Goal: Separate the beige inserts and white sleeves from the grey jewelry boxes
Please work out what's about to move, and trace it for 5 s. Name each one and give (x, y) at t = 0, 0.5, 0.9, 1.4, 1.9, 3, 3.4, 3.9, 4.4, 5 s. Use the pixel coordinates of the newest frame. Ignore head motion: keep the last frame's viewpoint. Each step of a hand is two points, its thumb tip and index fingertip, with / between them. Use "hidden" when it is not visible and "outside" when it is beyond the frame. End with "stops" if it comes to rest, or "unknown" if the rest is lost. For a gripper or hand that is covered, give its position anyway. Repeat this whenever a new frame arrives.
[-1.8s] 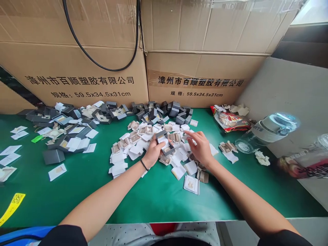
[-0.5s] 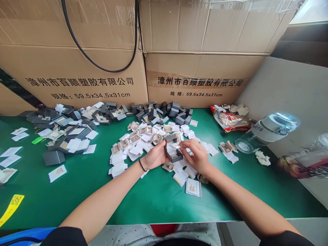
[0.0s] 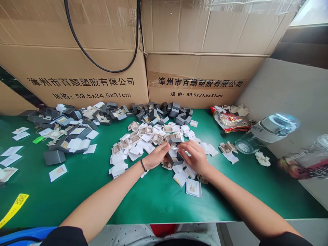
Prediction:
grey hinged jewelry box: (174, 153) (175, 153) (175, 153) (175, 152) (175, 155) (165, 144) stops
left hand: (170, 144)/(173, 151) (171, 145)/(175, 149) (172, 147)/(178, 144) (176, 150)/(180, 144) (178, 154)/(180, 148) (165, 139)/(170, 141) (167, 140)/(173, 142) (167, 140)/(173, 143) (166, 141)/(172, 141) (166, 141)/(173, 140)
right hand: (182, 151)/(178, 150) (182, 150)/(177, 150) (181, 150)/(177, 149) (183, 148)/(180, 146) (183, 148)/(181, 145) (181, 147)/(177, 147) (179, 149)/(176, 143) (182, 144)/(181, 141) (184, 142)/(181, 143) (187, 141)/(184, 144)

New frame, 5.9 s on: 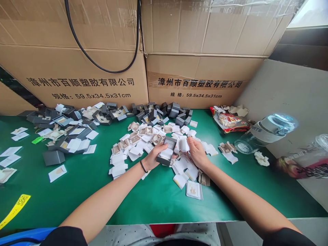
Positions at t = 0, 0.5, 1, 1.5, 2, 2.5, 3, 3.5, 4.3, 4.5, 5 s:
grey hinged jewelry box: (167, 152) (162, 149) (164, 149) (163, 148) (158, 144) (156, 145) (161, 151) (161, 149) (163, 143) (164, 143) (166, 143)
white folded box insert: (183, 145) (177, 145) (178, 147) (177, 146) (174, 144) (173, 145) (176, 146) (180, 144) (180, 139) (179, 141) (174, 146)
left hand: (168, 144)/(175, 146) (164, 142)/(172, 141) (166, 143)/(174, 144) (166, 143)/(173, 143) (161, 139)/(167, 139) (160, 140)/(164, 138) (163, 144)/(169, 145) (163, 142)/(170, 142) (171, 142)/(170, 138) (171, 143)/(170, 138) (170, 146)/(169, 137)
right hand: (189, 138)/(187, 148) (185, 141)/(185, 148) (184, 141)/(190, 150) (183, 142)/(186, 150) (181, 149)/(177, 139) (176, 154)/(176, 140) (176, 155)/(175, 140) (181, 149)/(178, 137) (182, 146)/(184, 134) (181, 148)/(182, 136) (175, 154)/(176, 141)

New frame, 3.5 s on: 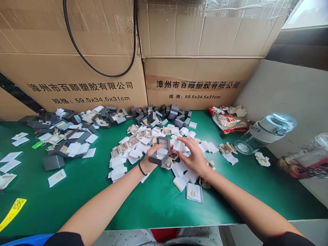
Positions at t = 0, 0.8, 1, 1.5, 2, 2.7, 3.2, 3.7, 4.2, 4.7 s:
grey hinged jewelry box: (160, 152) (162, 145) (163, 145) (165, 145) (168, 146) (168, 146) (167, 143) stops
white folded box insert: (179, 146) (179, 141) (178, 143) (173, 149) (174, 149) (175, 149) (173, 147) (171, 145) stops
left hand: (162, 144)/(170, 144) (169, 144)/(169, 140) (169, 145)/(169, 140) (169, 148)/(168, 139) (169, 150)/(170, 138) (172, 153)/(168, 141) (170, 149)/(167, 139) (170, 146)/(168, 138) (171, 147)/(168, 137) (170, 142)/(168, 135)
right hand: (180, 151)/(177, 139) (181, 148)/(182, 136) (180, 150)/(180, 137) (175, 156)/(175, 143) (175, 156)/(176, 141) (175, 156)/(173, 142) (172, 155)/(174, 148) (173, 153)/(173, 147) (174, 152)/(174, 147) (175, 151)/(174, 149)

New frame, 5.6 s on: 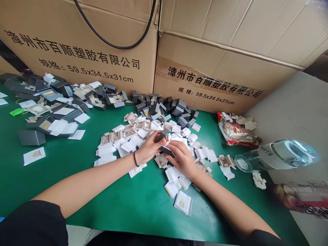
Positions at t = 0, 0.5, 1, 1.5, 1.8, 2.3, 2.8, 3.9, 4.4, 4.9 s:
grey hinged jewelry box: (164, 141) (165, 142) (164, 142) (163, 140) (164, 140) (167, 141) stops
left hand: (165, 139)/(166, 135) (166, 139)/(166, 135) (165, 138)/(167, 135) (163, 136)/(164, 134) (163, 135)/(164, 135) (167, 142)/(167, 133) (171, 150)/(169, 135) (172, 148)/(172, 133) (172, 148)/(172, 135) (171, 146)/(170, 134)
right hand: (167, 156)/(166, 147) (168, 156)/(166, 147) (167, 157)/(166, 146) (170, 154)/(169, 143) (171, 154)/(170, 144) (175, 148)/(175, 141) (170, 151)/(172, 142) (172, 149)/(171, 146) stops

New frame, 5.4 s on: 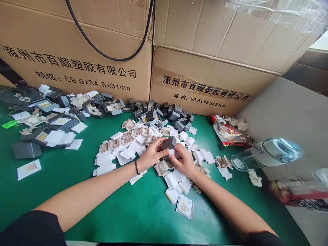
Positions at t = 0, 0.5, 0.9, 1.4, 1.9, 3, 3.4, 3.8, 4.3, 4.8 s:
grey hinged jewelry box: (169, 145) (169, 145) (168, 145) (169, 145) (170, 147) (169, 147) (171, 156) (170, 159) stops
left hand: (170, 150)/(169, 139) (170, 149)/(169, 140) (170, 150)/(170, 140) (170, 150)/(169, 139) (170, 151)/(170, 141) (170, 151)/(170, 141) (171, 153)/(175, 144) (168, 148)/(168, 158) (171, 151)/(172, 159) (173, 157)/(175, 154)
right hand: (171, 155)/(170, 150) (170, 155)/(169, 149) (170, 155)/(170, 151) (172, 154)/(172, 153) (171, 155)/(169, 153) (172, 156)/(170, 153) (176, 152)/(179, 155) (178, 150)/(179, 150) (176, 151)/(178, 150) (177, 153)/(176, 151)

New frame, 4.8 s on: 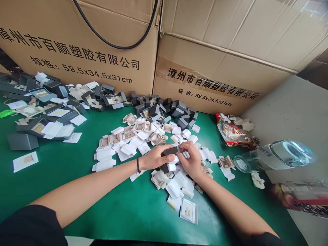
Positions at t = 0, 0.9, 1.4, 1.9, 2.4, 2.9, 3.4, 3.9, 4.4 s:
grey hinged jewelry box: (171, 157) (168, 146) (167, 146) (167, 145) (167, 144) (168, 145) (168, 145) (169, 145) (172, 140)
left hand: (176, 156)/(178, 152) (174, 152)/(170, 140) (174, 153)/(171, 139) (174, 153)/(173, 139) (172, 149)/(171, 138) (173, 148)/(171, 138) (173, 149)/(171, 138) (174, 151)/(172, 139) (178, 140)/(174, 140)
right hand: (180, 152)/(179, 149) (171, 157)/(169, 151) (171, 156)/(170, 152) (170, 156)/(170, 156) (170, 157)/(167, 154) (170, 158)/(167, 155) (171, 156)/(169, 151) (171, 157)/(169, 148) (174, 152)/(171, 147)

